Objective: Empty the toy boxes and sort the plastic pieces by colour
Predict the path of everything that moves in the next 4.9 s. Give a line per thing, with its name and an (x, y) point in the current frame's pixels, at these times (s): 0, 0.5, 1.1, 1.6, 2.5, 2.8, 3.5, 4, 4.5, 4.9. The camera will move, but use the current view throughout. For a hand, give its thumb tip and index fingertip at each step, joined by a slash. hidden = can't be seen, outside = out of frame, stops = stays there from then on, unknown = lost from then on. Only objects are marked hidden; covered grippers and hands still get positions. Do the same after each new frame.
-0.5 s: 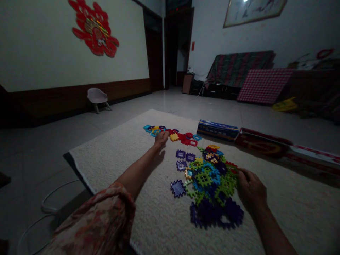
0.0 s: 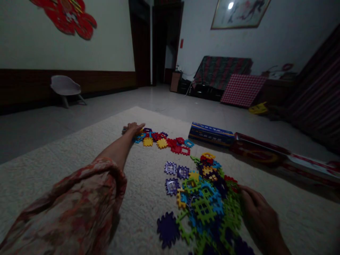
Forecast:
pile of colourful plastic pieces: (206, 202) (206, 202) (199, 204) (194, 200) (193, 199) (194, 200) (192, 194) (191, 196) (193, 194) (195, 197)
bunch of red, yellow and blue pieces: (160, 140) (167, 146) (177, 154) (184, 151) (180, 156) (181, 156) hidden hidden hidden hidden
light blue plastic frame piece: hidden hidden (132, 141) (132, 141) (132, 141) (132, 141) (154, 146) (171, 153) hidden hidden
right hand: (241, 191)/(237, 189) (241, 192)/(237, 190) (242, 193)/(234, 189) (243, 193)/(235, 188) (240, 193)/(232, 188) (239, 192)/(232, 188) (239, 192)/(231, 188) (239, 192)/(230, 187) (241, 193)/(232, 186) (239, 198)/(232, 189)

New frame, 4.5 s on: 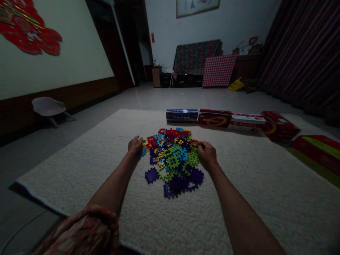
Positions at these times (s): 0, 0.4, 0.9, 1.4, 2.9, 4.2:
pile of colourful plastic pieces: (173, 159) (175, 160) (175, 161) (176, 160) (173, 149) (177, 151)
left hand: (142, 138)/(141, 136) (149, 142)/(146, 136) (152, 135)/(152, 130) (166, 149)/(169, 142) (172, 170)/(174, 161) (162, 128)/(164, 128)
right hand: (200, 146)/(196, 145) (199, 149)/(196, 146) (200, 149)/(196, 147) (198, 152)/(196, 146) (185, 180)/(184, 165) (199, 146)/(199, 142)

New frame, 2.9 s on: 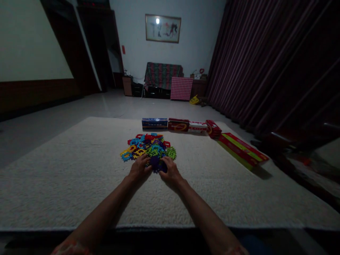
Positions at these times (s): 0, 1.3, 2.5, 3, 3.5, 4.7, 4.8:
pile of colourful plastic pieces: (150, 149) (153, 149) (158, 154) (160, 155) (159, 155) (164, 155) (165, 157)
left hand: (150, 166)/(151, 159) (140, 133)/(142, 133) (142, 133)/(143, 133) (150, 132)/(151, 134) (134, 143)/(135, 145) (160, 136)/(161, 137) (168, 139)/(169, 140)
right hand: (161, 171)/(160, 159) (169, 145)/(169, 142) (178, 140)/(177, 140) (178, 140)/(176, 141) (177, 140)/(175, 141) (178, 140)/(176, 141) (180, 140)/(178, 141)

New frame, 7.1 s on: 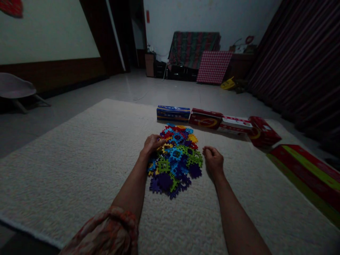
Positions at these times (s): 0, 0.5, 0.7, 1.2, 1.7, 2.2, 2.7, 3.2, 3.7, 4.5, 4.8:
solid yellow plastic piece: (193, 138) (193, 138) (192, 137) (193, 137) (201, 139) (208, 142) stops
yellow plastic lattice piece: hidden hidden hidden hidden hidden (180, 128) (183, 129) (182, 127) (163, 130) (215, 147) (222, 151)
left hand: (165, 140)/(163, 139) (162, 142)/(162, 140) (162, 142)/(163, 140) (162, 141)/(160, 141) (160, 138)/(159, 137) (161, 137)/(159, 137) (159, 134)/(158, 135) (159, 133)/(158, 134) (159, 130)/(159, 130) (160, 135)/(160, 133) (150, 135)/(151, 131)
right hand: (206, 150)/(204, 148) (203, 147)/(201, 144) (196, 140)/(196, 137) (193, 140)/(195, 135) (195, 135)/(193, 129) (182, 131)/(179, 130) (181, 132)/(180, 127) (182, 126)/(182, 120) (164, 131)/(163, 124) (210, 144)/(206, 137) (169, 142)/(164, 140)

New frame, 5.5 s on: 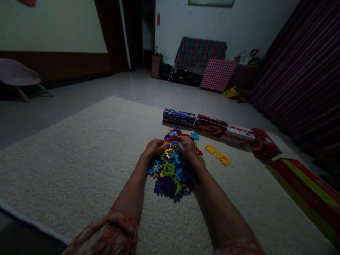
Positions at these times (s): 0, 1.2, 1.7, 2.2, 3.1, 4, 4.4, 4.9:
pile of colourful plastic pieces: (173, 166) (173, 166) (173, 166) (182, 163) (180, 163) (182, 169) stops
solid yellow plastic piece: hidden (167, 145) (216, 156) stops
yellow plastic piece: hidden hidden hidden hidden (159, 166) (161, 166) (157, 162) (183, 174)
right hand: (180, 142)/(176, 138) (165, 147)/(168, 140) (211, 158)/(215, 151) (165, 188)/(168, 174) (163, 187)/(165, 177) (166, 184)/(167, 178) (165, 183)/(166, 177) (186, 176)/(183, 166)

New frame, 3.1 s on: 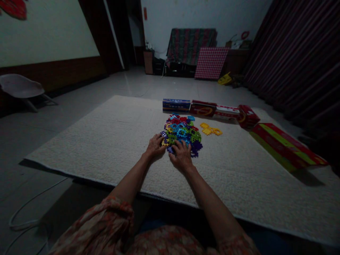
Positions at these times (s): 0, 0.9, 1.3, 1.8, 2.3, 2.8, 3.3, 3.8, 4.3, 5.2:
yellow plastic piece: (165, 142) (167, 140) (164, 136) (183, 140) (215, 129) (217, 132) stops
yellow plastic frame piece: hidden hidden hidden hidden hidden hidden hidden hidden (167, 125) (182, 132)
left hand: (164, 146)/(165, 139) (164, 139)/(166, 140) (160, 137)/(162, 139) (180, 142)/(179, 144) (169, 121)/(172, 121) (170, 126)/(169, 124) (169, 129)/(169, 124) (166, 127)/(168, 123) (164, 122)/(165, 117) (184, 126)/(184, 124)
right hand: (170, 153)/(171, 147) (172, 151)/(172, 148) (171, 150)/(172, 147) (186, 143)/(183, 137) (218, 132)/(217, 130) (220, 137)/(220, 131) (220, 135)/(220, 130) (191, 135)/(190, 130) (188, 136)/(186, 135) (186, 133)/(183, 133)

